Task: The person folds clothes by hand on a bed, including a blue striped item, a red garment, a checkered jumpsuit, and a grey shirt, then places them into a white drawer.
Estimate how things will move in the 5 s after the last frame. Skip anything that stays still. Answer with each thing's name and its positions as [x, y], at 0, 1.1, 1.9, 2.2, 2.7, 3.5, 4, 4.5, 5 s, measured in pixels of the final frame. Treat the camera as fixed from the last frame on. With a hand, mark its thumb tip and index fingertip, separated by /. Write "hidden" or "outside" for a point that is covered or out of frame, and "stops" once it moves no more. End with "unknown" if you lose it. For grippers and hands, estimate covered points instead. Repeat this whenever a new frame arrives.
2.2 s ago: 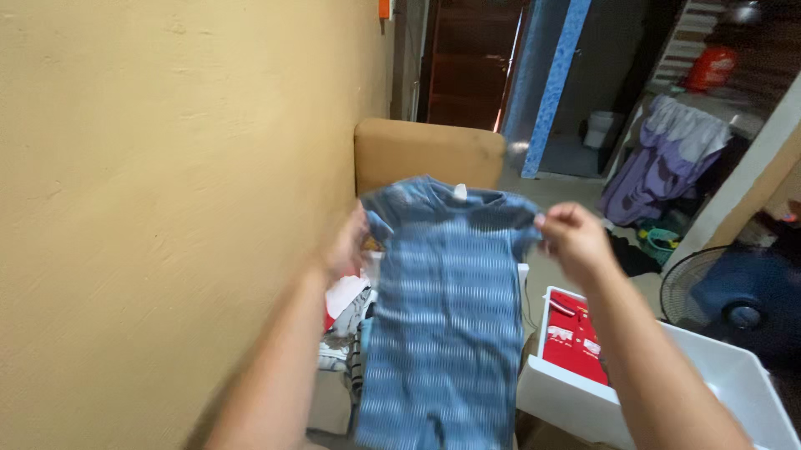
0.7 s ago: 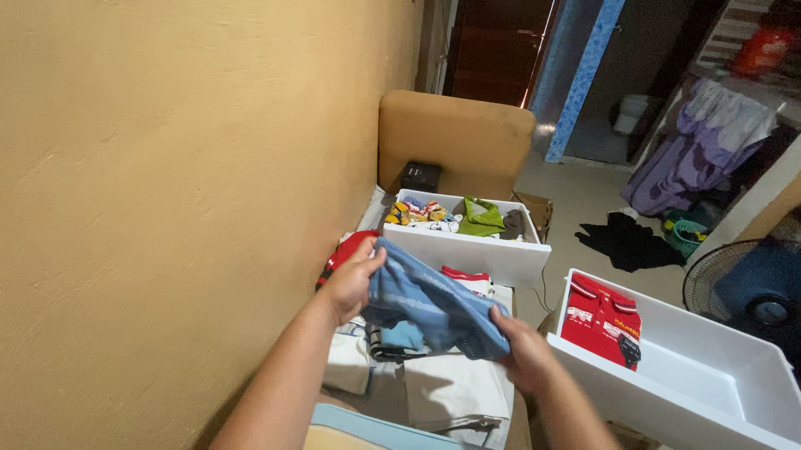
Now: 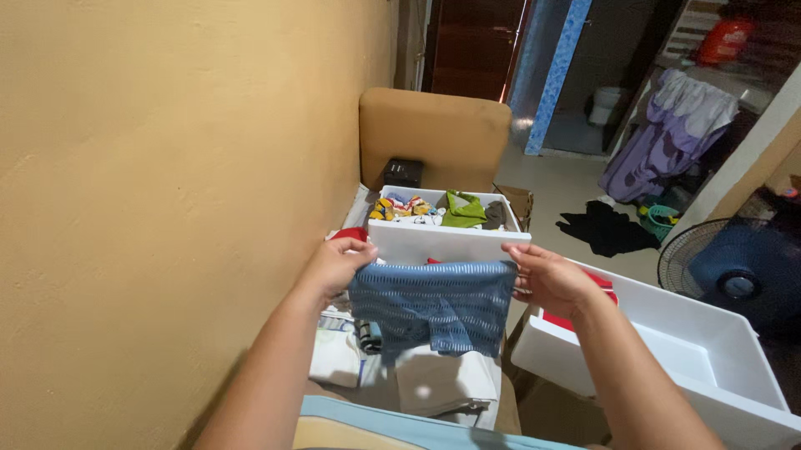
blue striped romper: [432, 306] [453, 321] [447, 351] [442, 358] [457, 318] [460, 357] [454, 351] [456, 326] [395, 302]
left hand: [375, 251]/[374, 255] [385, 291]/[380, 290] [410, 380]/[410, 371] [450, 392]/[432, 350] [446, 312]/[447, 304] [443, 379]/[444, 371] [434, 346]/[422, 346] [448, 332]/[437, 316] [385, 293]/[372, 299]
right hand: [513, 254]/[502, 256] [512, 300]/[502, 295] [498, 357]/[492, 348] [480, 358]/[483, 342] [507, 275]/[473, 293] [485, 387]/[471, 375] [469, 348]/[481, 360] [457, 333]/[455, 317] [406, 294]/[417, 296]

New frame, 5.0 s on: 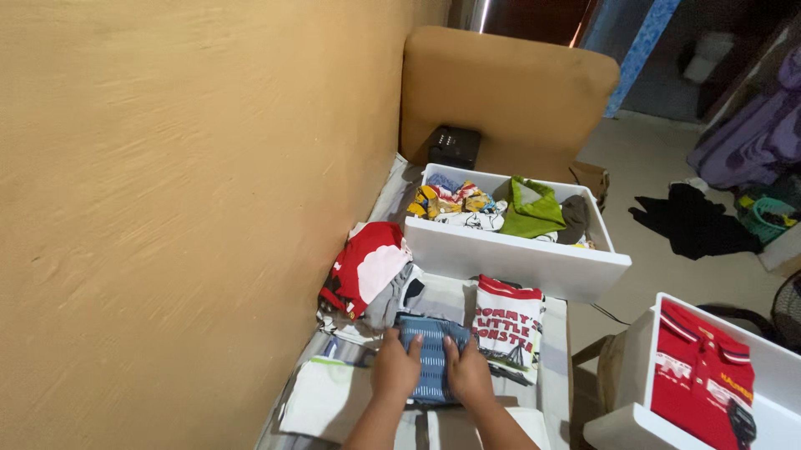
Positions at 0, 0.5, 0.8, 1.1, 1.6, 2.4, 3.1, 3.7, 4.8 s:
blue striped romper: [432, 359] [423, 331] [429, 331] [425, 357] stops
red and white Santa romper: [369, 266] [369, 266] [369, 266] [369, 266] [375, 240] [496, 429] [540, 418] [561, 362] [572, 335]
left hand: [418, 334]/[398, 335] [429, 341]/[418, 310] [437, 348]/[418, 313] [399, 310]/[393, 293] [365, 258]/[357, 252] [459, 405]/[490, 419] [497, 423]/[555, 339] [468, 275]/[473, 276] [391, 283]/[394, 276]
right hand: [446, 335]/[459, 334] [424, 336]/[428, 306] [430, 357]/[448, 319] [442, 357]/[466, 321] [404, 326]/[404, 312] [537, 427]/[538, 373] [594, 366]/[586, 353] [662, 350]/[673, 334] outside

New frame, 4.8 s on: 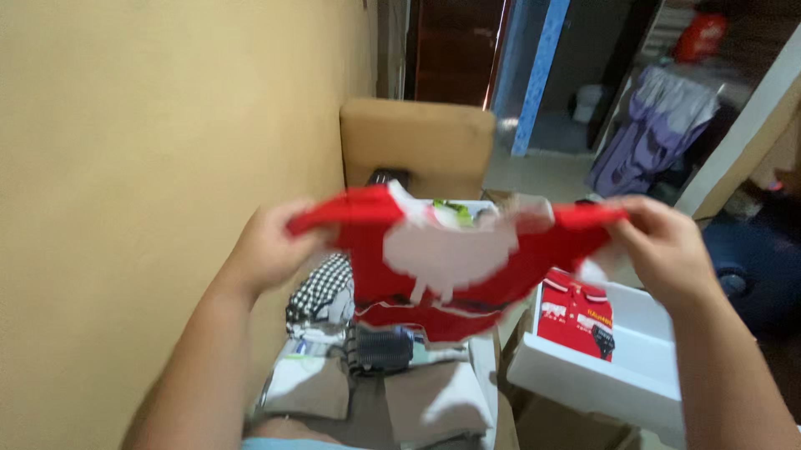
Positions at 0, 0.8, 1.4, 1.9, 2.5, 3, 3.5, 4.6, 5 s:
red and white Santa romper: [448, 262] [439, 331] [436, 317] [457, 307] [449, 327] [428, 354] [431, 393] [414, 386] [429, 354]
left hand: [326, 235]/[328, 232] [341, 317]/[375, 329] [371, 308]/[377, 295] [362, 259]/[374, 254] [366, 289]/[356, 296] [369, 304]/[367, 297] [393, 410]/[388, 404] [387, 365]/[410, 363] [357, 326]/[424, 314]
right hand: [612, 226]/[600, 219] [534, 325]/[492, 344] [505, 315]/[503, 302] [539, 255]/[524, 244] [546, 289]/[545, 291] [498, 305]/[496, 301] [512, 425]/[500, 410] [420, 433]/[419, 437] [476, 324]/[468, 334]

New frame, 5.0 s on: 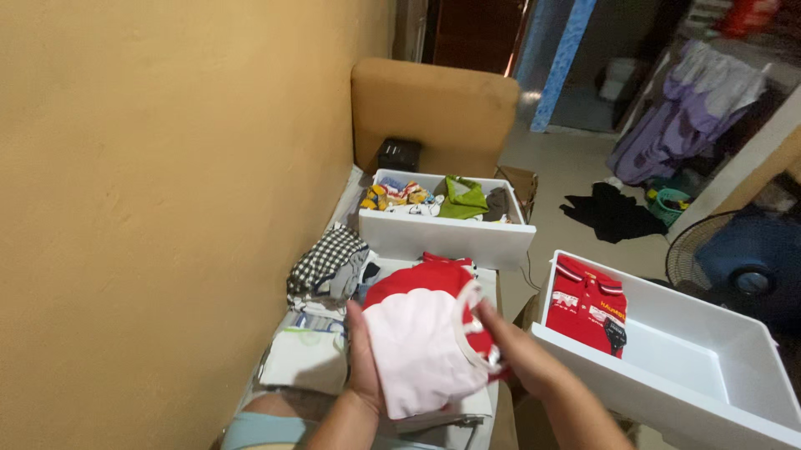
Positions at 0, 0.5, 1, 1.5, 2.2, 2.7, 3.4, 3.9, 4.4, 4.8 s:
red and white Santa romper: [428, 340] [443, 324] [445, 302] [438, 362] [440, 362] [437, 365] [392, 291] [372, 279] [373, 271] [375, 269]
left hand: [352, 307]/[425, 299] [410, 287]/[401, 263] [411, 285]/[401, 275] [408, 349]/[407, 352] [420, 363]/[400, 345] [444, 386]/[440, 348] [376, 275]/[379, 284] [359, 274]/[349, 276] [395, 291]/[380, 272] [399, 284]/[383, 266]
right hand: [480, 311]/[471, 320] [485, 293]/[491, 275] [487, 297]/[488, 281] [477, 347]/[475, 345] [505, 363]/[508, 369] [448, 389]/[463, 384] [413, 283]/[415, 282] [392, 279]/[406, 266] [384, 304]/[389, 273] [382, 302]/[391, 269]

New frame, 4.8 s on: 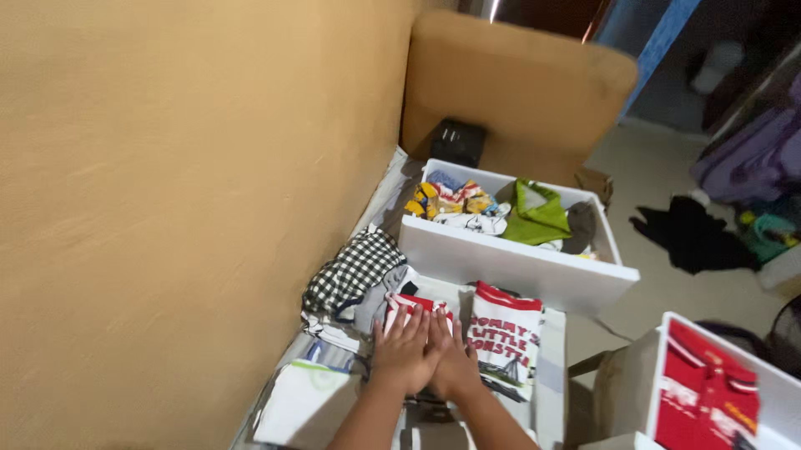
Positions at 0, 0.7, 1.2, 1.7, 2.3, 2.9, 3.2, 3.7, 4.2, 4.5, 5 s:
red and white Santa romper: [419, 325] [418, 374] stops
black and white checkered jumpsuit: [350, 271] [353, 291] [354, 261] [428, 309] outside outside outside [519, 435] [475, 394] [475, 394] [496, 443]
left hand: [447, 345]/[427, 312] [346, 342]/[341, 314] [328, 288]/[327, 277] [486, 227]/[470, 195] [653, 353]/[672, 359] [424, 352]/[479, 307] [389, 320]/[415, 293] [412, 265]/[405, 273] [389, 426]/[374, 406] [408, 438]/[402, 425] outside
right hand: [419, 358]/[435, 314] [397, 331]/[401, 296] [367, 282]/[368, 275] [498, 218]/[496, 205] outside/[766, 406] [724, 420]/[741, 396] outside [658, 369]/[654, 328] outside/[535, 449] outside outside

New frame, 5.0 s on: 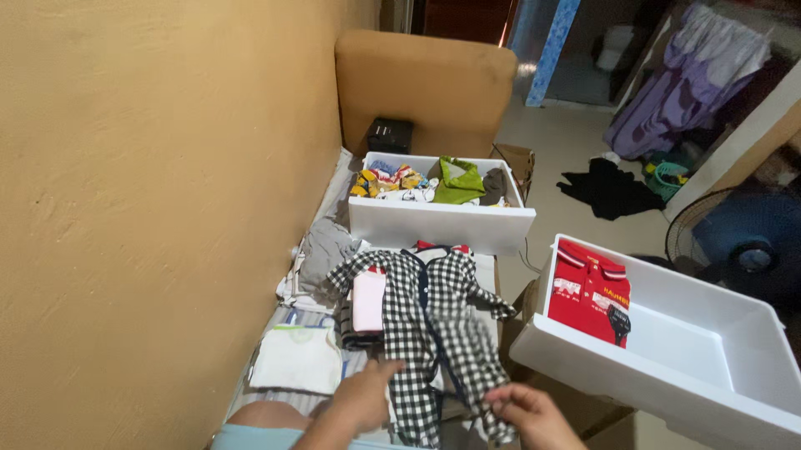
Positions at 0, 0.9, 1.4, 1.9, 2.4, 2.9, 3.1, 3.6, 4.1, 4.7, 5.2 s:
black and white checkered jumpsuit: [429, 335] [422, 275] [428, 243] [428, 305] [416, 318] [424, 383] [421, 382] [426, 373] [421, 368] [432, 383] [429, 387]
left hand: [387, 388]/[406, 353] [383, 269]/[391, 275] [370, 210]/[364, 192] [373, 262]/[377, 233] [348, 331]/[354, 316] [361, 436]/[373, 418] outside/[375, 434] [353, 372]/[361, 355] [337, 350]/[320, 360] [396, 354]/[397, 346] outside
right hand: [498, 404]/[489, 395] [480, 264]/[469, 283] [488, 221]/[491, 212] [503, 265]/[483, 229] [511, 352]/[499, 331] [508, 419]/[483, 408] [491, 417]/[478, 413] [485, 334]/[480, 297] [479, 321]/[482, 308] [495, 365]/[495, 359] outside/[465, 428]

